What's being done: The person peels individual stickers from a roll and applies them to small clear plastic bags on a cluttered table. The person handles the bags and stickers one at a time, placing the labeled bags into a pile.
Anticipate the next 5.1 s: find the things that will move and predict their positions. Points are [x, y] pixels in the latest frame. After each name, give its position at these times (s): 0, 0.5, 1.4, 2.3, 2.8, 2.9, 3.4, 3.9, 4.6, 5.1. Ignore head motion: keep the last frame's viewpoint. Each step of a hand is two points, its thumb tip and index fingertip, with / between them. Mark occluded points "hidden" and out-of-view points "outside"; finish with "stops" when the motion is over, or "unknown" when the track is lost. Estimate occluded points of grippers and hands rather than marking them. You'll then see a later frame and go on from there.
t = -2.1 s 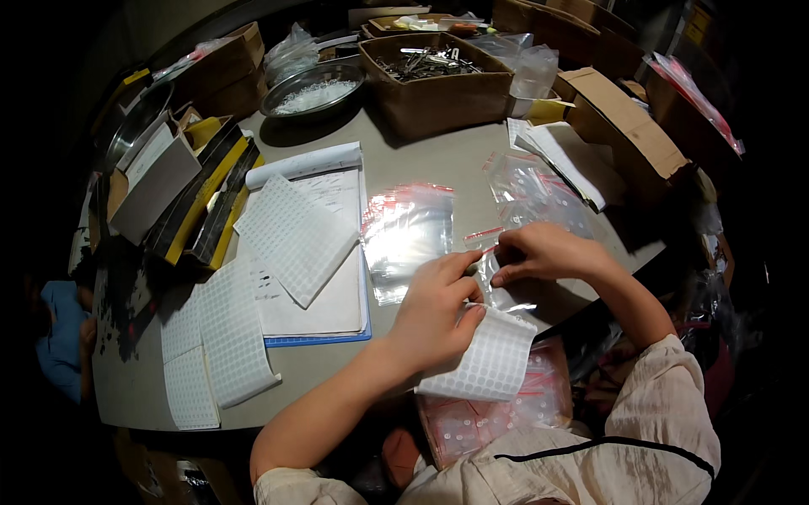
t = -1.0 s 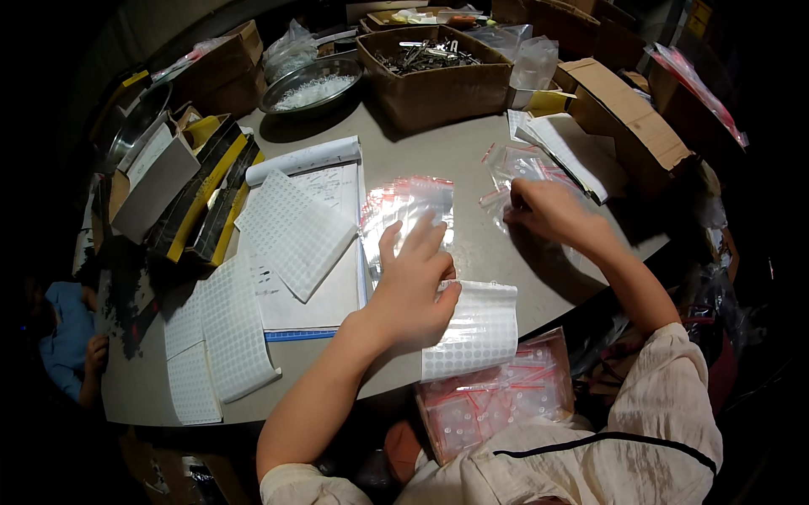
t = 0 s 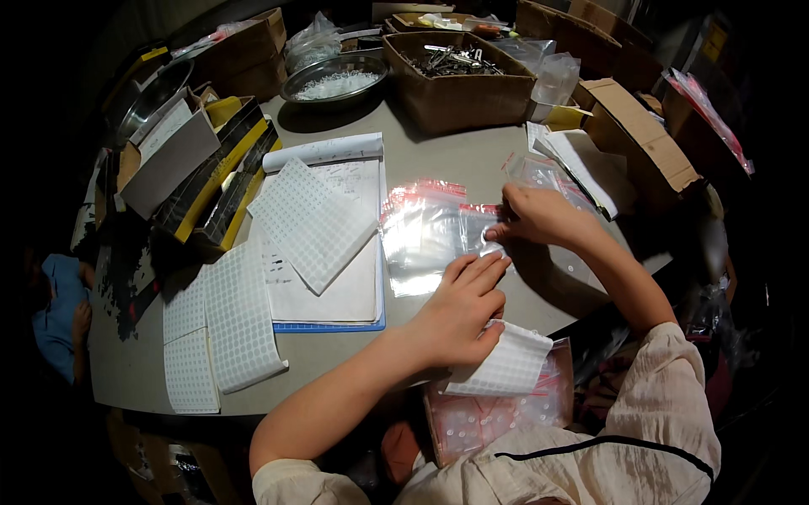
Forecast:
white sticker sheet: [503, 361] [496, 352] [499, 329] [501, 340] [501, 338] [505, 338] [507, 341] [504, 351] [508, 353] [506, 360]
small clear zip bag: [482, 234] [527, 263] [499, 252] [531, 229] hidden hidden hidden hidden hidden hidden
small clear zip bag: hidden [500, 256] hidden [505, 255] [516, 249] [516, 249] [518, 250] [546, 225] [550, 222] hidden
left hand: [495, 326]/[488, 313] [480, 313]/[472, 304] [476, 290]/[471, 284] [484, 305]/[481, 295] [491, 298]/[489, 294] [489, 298]/[486, 295] [487, 304]/[485, 292] [491, 317]/[487, 303] [493, 321]/[497, 308] [496, 328]/[492, 314]
right hand: [492, 237]/[513, 207] [541, 259]/[564, 226] [533, 278]/[533, 269] [540, 232]/[552, 227] [538, 302]/[540, 285] [539, 296]/[539, 282] [530, 253]/[533, 246] [537, 231]/[541, 230] [529, 238]/[538, 224] [494, 249]/[499, 231]

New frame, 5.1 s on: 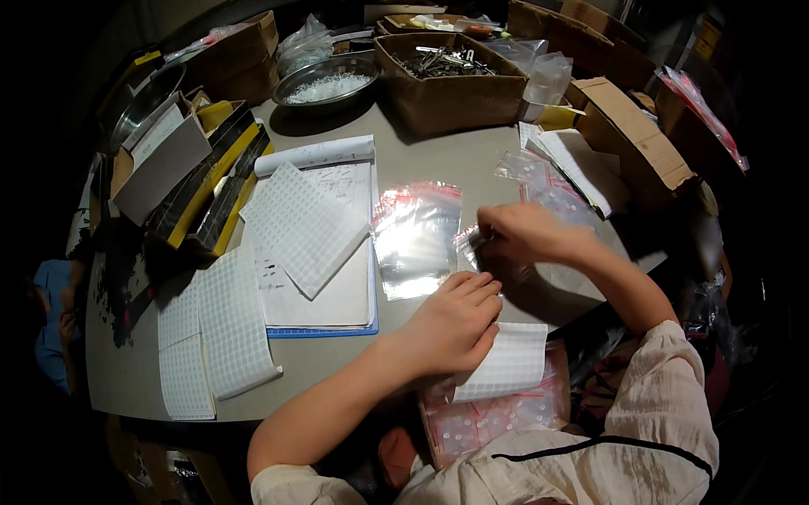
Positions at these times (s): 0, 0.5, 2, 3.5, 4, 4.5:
white sticker sheet: [503, 361] [503, 358] [507, 327] [510, 347] stops
small clear zip bag: [480, 254] [479, 247] [517, 216] hidden hidden hidden
left hand: [492, 330]/[488, 315] [490, 324]/[491, 308] [484, 286]/[472, 286] [477, 309]/[474, 293] stops
right hand: [489, 250]/[494, 231] [483, 256]/[499, 234] [514, 287]/[508, 271] [497, 220]/[507, 208] [463, 220]/[475, 201] [479, 206]/[483, 198]

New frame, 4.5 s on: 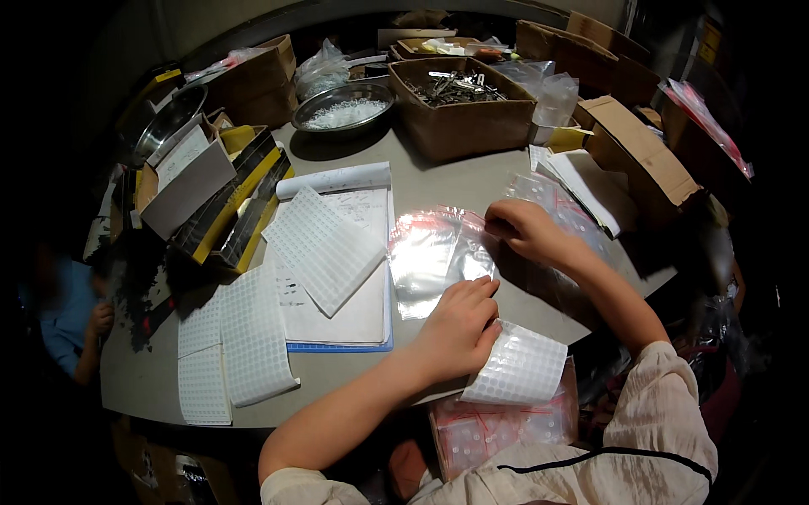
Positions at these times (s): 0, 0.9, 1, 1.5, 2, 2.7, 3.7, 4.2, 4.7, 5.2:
white sticker sheet: [518, 366] [503, 347] [504, 348] [500, 345] [501, 328] [495, 324] [499, 395] [500, 370] [479, 302] [469, 285]
small clear zip bag: [474, 252] [475, 244] [475, 245] [482, 253] [482, 238] [482, 238] [484, 255] [511, 251] [531, 227] hidden
small clear zip bag: hidden hidden hidden hidden hidden hidden hidden [488, 259] [504, 237] [504, 237]
left hand: [492, 327]/[490, 316] [472, 316]/[467, 306] [473, 318]/[468, 308] [466, 308]/[464, 292] [469, 293]/[461, 291] [463, 285]/[461, 284] [500, 347]/[500, 333] [478, 320]/[490, 300] [437, 259]/[438, 258] [437, 255]/[427, 230]
right hand: [490, 230]/[494, 222] [492, 246]/[483, 234] [492, 245]/[483, 232] [504, 251]/[474, 217] [495, 269]/[491, 252] [505, 245]/[503, 233] [498, 264]/[498, 252] [515, 253]/[528, 236] [490, 265]/[473, 290] [484, 290]/[459, 262]

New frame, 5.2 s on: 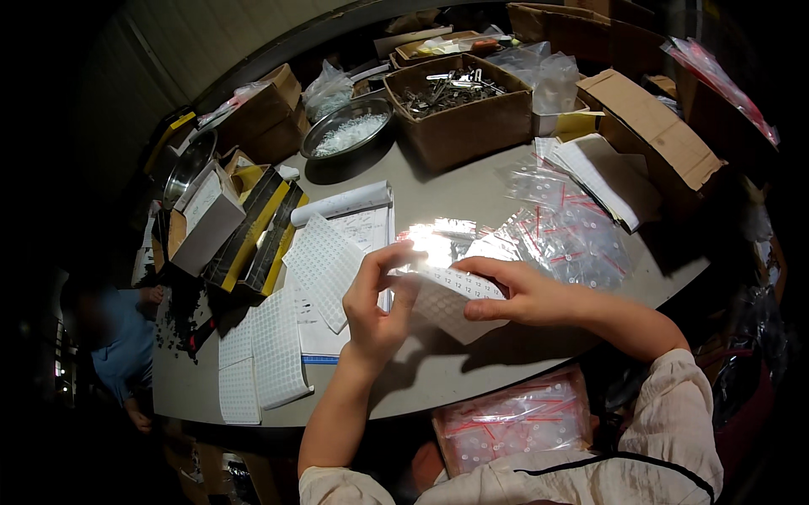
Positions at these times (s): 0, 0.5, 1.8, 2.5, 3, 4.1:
white sticker sheet: [455, 300] [453, 302] [460, 324] [479, 358] [495, 388] [493, 403]
small clear zip bag: [494, 247] [494, 247] [494, 247] [482, 266] [494, 269] [551, 289]
left hand: [418, 276]/[407, 252] [440, 291]/[437, 261] [444, 292]/[440, 291] [472, 322]/[469, 313] [494, 351]/[489, 339] [497, 364]/[489, 351]
right hand: [471, 304]/[452, 276] [488, 309]/[454, 270] [481, 287]/[481, 273] [499, 276]/[495, 268] [548, 288]/[551, 280] [560, 292]/[586, 255]

